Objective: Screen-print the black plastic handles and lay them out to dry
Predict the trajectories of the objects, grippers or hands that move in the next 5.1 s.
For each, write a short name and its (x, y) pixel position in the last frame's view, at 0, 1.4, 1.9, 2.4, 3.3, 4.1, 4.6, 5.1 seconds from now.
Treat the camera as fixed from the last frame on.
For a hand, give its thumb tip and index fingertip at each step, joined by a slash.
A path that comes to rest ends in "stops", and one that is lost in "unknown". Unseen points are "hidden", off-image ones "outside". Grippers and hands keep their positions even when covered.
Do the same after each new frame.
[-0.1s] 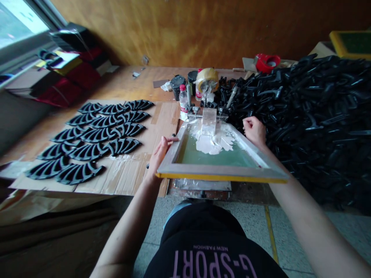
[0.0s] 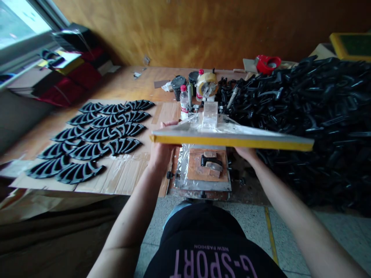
screen printing frame: (217, 133) (220, 116) (208, 160) (207, 160) (218, 133) (226, 116) (226, 116) (210, 160)
ink-covered squeegee: (210, 114) (210, 114) (210, 114) (212, 163) (212, 102) stops
black plastic handle: hidden (210, 160) hidden hidden (211, 161) (138, 183) (144, 179) (144, 179)
black plastic handle: hidden hidden hidden hidden hidden (246, 157) (208, 160) hidden
left hand: (163, 122)/(177, 124) (164, 117)/(176, 123) (183, 166)/(179, 158) (183, 167)/(181, 160) (160, 122)/(176, 125) (146, 176)/(149, 183) (158, 145)/(159, 149) (176, 156)/(180, 152)
right hand: (232, 139)/(233, 142) (209, 161)/(214, 160) (226, 139)/(227, 131) (211, 166)/(212, 169) (231, 138)/(232, 140) (247, 160)/(242, 160) (209, 162)/(206, 159) unknown

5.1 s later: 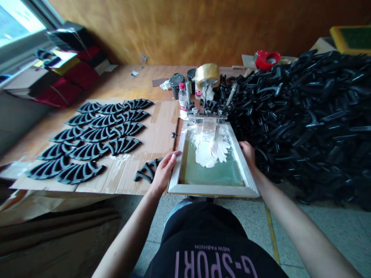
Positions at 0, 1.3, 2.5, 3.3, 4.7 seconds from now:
screen printing frame: (210, 158) (212, 152) (222, 110) (211, 156) (216, 138)
black plastic handle: hidden hidden (246, 152) hidden (211, 160)
left hand: (175, 154)/(179, 150) (165, 142)/(177, 143) unknown

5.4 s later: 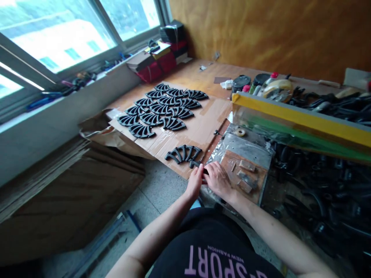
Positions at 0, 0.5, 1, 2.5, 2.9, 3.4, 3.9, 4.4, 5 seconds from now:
screen printing frame: (299, 124) (299, 124) (299, 124) (299, 124) (299, 124) (299, 124) (249, 168) (242, 170) (244, 171)
ink-covered squeegee: (276, 119) (276, 119) (276, 119) (276, 119) (276, 119) (276, 119) (276, 119) (248, 165) (254, 156)
bunch of black plastic handles: (188, 153) (175, 150) (174, 144) (165, 136) stops
black plastic handle: (197, 165) (195, 150) (194, 150) (196, 154) stops
black plastic handle: hidden hidden hidden hidden (295, 206) (243, 171) hidden hidden hidden
left hand: (202, 164)/(205, 171) (170, 154)/(171, 163) (180, 156)/(177, 148) (165, 146)/(164, 136) (186, 150)/(185, 147) (218, 140)/(217, 137) (220, 142)/(223, 147) (217, 164)/(216, 157) (218, 162)/(216, 154)
right hand: (204, 172)/(205, 172) (180, 158)/(184, 155) (182, 158)/(182, 155) (233, 168)/(230, 163) (306, 216)/(295, 205) (244, 174)/(240, 170) (294, 172)/(288, 165) (249, 168)/(244, 170) (246, 164)/(243, 154)

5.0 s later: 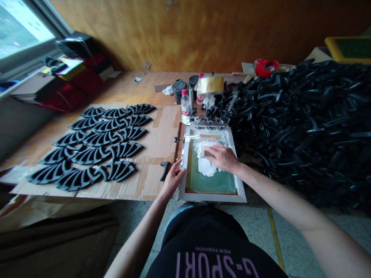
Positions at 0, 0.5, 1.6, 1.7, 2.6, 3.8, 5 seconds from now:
screen printing frame: (212, 164) (229, 126) (236, 120) (236, 120) (236, 120) (216, 160) (211, 164)
ink-covered squeegee: (209, 151) (212, 107) (212, 107) (212, 107) (212, 107) (212, 107) (207, 149)
black plastic handle: hidden (212, 164) (203, 168) (203, 168) (164, 162) (160, 170) (160, 170)
black plastic handle: hidden hidden (251, 166) (251, 167) (210, 161) hidden hidden
left hand: (185, 169)/(182, 162) (166, 119)/(180, 123) (207, 178)/(204, 180) (207, 177)/(204, 179) (171, 167)/(168, 172) (175, 151)/(184, 151) (185, 167)/(182, 160)
right hand: (208, 159)/(202, 152) (230, 145)/(231, 147) (255, 168)/(251, 165) (255, 168)/(250, 166) (217, 162)/(210, 160) unknown

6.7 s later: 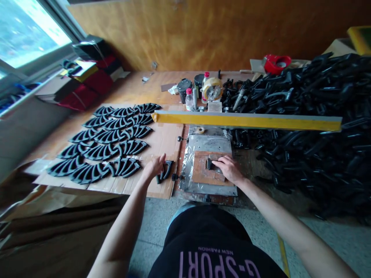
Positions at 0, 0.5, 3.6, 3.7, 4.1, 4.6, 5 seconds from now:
screen printing frame: (233, 123) (216, 164) (220, 152) (215, 163) (212, 163) (213, 163) (215, 164)
ink-covered squeegee: (214, 108) (214, 108) (214, 108) (214, 108) (213, 151) (215, 174) (215, 134)
black plastic handle: (213, 164) hidden (148, 179) stops
left hand: (167, 147)/(169, 151) (179, 156)/(186, 154) (170, 139)/(184, 142) (180, 159)/(185, 156) (189, 170)/(186, 163) (188, 170)/(186, 165) (179, 158)/(185, 157)
right hand: (219, 164)/(214, 161) (241, 144)/(240, 141) unknown

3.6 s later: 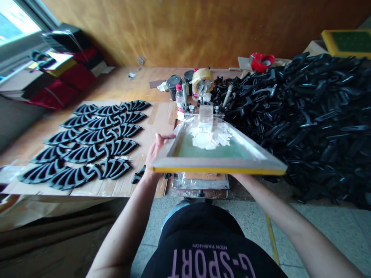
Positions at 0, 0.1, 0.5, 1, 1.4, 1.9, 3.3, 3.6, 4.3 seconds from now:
screen printing frame: (211, 147) (207, 158) (205, 158) (205, 159) (207, 158) (221, 113) (223, 114) (206, 160) (204, 158)
ink-covered squeegee: (206, 117) (206, 117) (204, 146) (206, 169) (206, 130) (206, 130) (206, 130) (206, 130) (207, 159)
black plastic handle: hidden hidden hidden hidden hidden (204, 159) (130, 183) stops
left hand: (159, 135)/(174, 138) (172, 155)/(177, 153) (181, 167)/(179, 160) (180, 167)/(179, 162) (170, 155)/(176, 153) (176, 140)/(185, 141) (149, 115)/(169, 114) (174, 162)/(177, 157) (180, 169)/(178, 163)

